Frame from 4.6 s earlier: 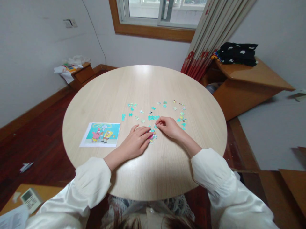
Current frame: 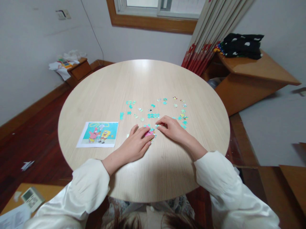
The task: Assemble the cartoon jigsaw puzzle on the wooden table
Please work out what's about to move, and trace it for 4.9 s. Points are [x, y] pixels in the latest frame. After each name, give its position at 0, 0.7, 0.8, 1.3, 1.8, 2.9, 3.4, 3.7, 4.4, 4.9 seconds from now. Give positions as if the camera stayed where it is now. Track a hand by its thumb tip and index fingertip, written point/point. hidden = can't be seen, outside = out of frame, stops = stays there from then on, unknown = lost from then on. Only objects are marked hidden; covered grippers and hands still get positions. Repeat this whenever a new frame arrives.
right hand: [158, 127]/[156, 126] [175, 112]/[172, 113] [178, 112]/[175, 112] [179, 115]/[175, 115] [164, 114]/[161, 113] [162, 117]/[161, 115] [160, 119]/[162, 117] [160, 119]/[160, 118] [157, 123]/[155, 122] [153, 121]/[152, 120]

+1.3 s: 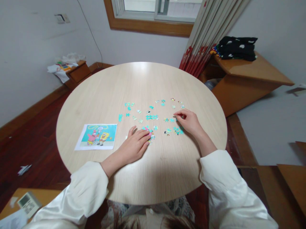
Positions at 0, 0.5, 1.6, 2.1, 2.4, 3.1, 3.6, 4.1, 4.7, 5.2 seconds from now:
light blue and white puzzle piece: [156, 118] [156, 118] [161, 117] [160, 118] [160, 119] [154, 123] [151, 121] [152, 124] stops
right hand: [177, 116]/[173, 116] [162, 115]/[159, 114] [161, 118]/[159, 117] [158, 121]/[160, 118] [159, 120]/[159, 119] [155, 124]/[153, 123] [151, 122]/[151, 121] [152, 125]/[151, 126] stops

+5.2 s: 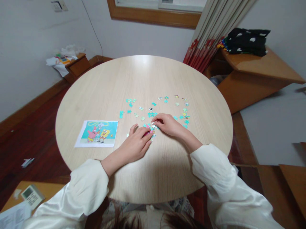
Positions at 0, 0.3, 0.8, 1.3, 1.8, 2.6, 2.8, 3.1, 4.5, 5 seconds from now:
light blue and white puzzle piece: [153, 123] [155, 124] [155, 125] [155, 124] [162, 125] stops
left hand: [150, 140]/[155, 135] [150, 140]/[155, 135] [150, 140]/[154, 135] [149, 139]/[154, 134] [159, 139]/[159, 133] [162, 141]/[162, 134] [162, 141]/[162, 133] [162, 142]/[163, 134] [160, 142]/[160, 132] [161, 143]/[160, 132]
right hand: [155, 122]/[151, 124] [157, 123]/[153, 125] [157, 124]/[153, 126] [157, 123]/[153, 123] [162, 126]/[160, 125] [161, 124]/[157, 123] [161, 124]/[157, 123] [161, 124]/[156, 123] [163, 124]/[158, 123] [163, 124]/[159, 123]

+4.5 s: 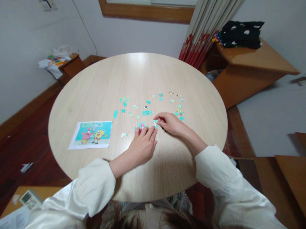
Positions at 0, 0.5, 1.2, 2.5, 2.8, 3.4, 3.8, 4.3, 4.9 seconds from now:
left hand: [156, 140]/[156, 129] [156, 141]/[156, 129] [156, 142]/[157, 130] [150, 135]/[154, 130] [142, 140]/[147, 132] [142, 139]/[146, 131] [142, 139]/[147, 131] [141, 138]/[147, 131] [141, 137]/[147, 131]
right hand: [159, 122]/[153, 121] [158, 122]/[155, 121] [157, 122]/[155, 122] [161, 125]/[157, 125] [159, 132]/[153, 128] [158, 132]/[151, 126] [157, 133]/[152, 126] [174, 119]/[168, 114] [159, 107]/[156, 108]

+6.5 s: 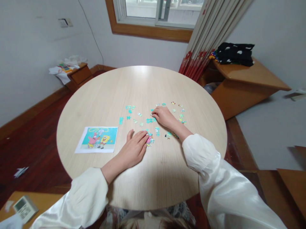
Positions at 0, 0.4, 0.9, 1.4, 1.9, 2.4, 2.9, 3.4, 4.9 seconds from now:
black and white puzzle piece: [152, 114] [161, 114] stops
pale teal patterned puzzle piece: [158, 105] [158, 105] [159, 106] [158, 108] [156, 122] [156, 125] [154, 126] [151, 128] [149, 129]
right hand: [153, 115]/[151, 115] [162, 110]/[160, 113] [161, 106]/[159, 107] [160, 108]/[159, 108] [156, 123]/[153, 121] [152, 126]/[155, 124] [151, 129]/[153, 126] [150, 128]/[149, 128] [149, 127]/[148, 128]

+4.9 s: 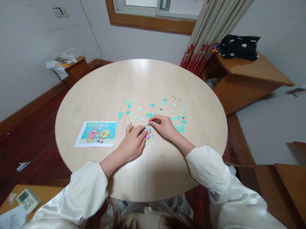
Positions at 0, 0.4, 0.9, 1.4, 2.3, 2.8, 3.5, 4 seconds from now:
pale teal patterned puzzle piece: [148, 123] [147, 123] [147, 123] [158, 118] [164, 114] stops
left hand: [145, 137]/[149, 133] [144, 137]/[149, 133] [144, 137]/[149, 133] [139, 132]/[143, 132] [140, 136]/[145, 129] [140, 136]/[146, 130] [138, 115]/[138, 116] [138, 109]/[138, 109]
right hand: [149, 122]/[147, 123] [148, 123]/[147, 124] [148, 123]/[147, 125] [160, 117]/[156, 118] [165, 114]/[160, 113] [166, 114]/[160, 113] [164, 114]/[159, 114] [163, 114]/[159, 114]

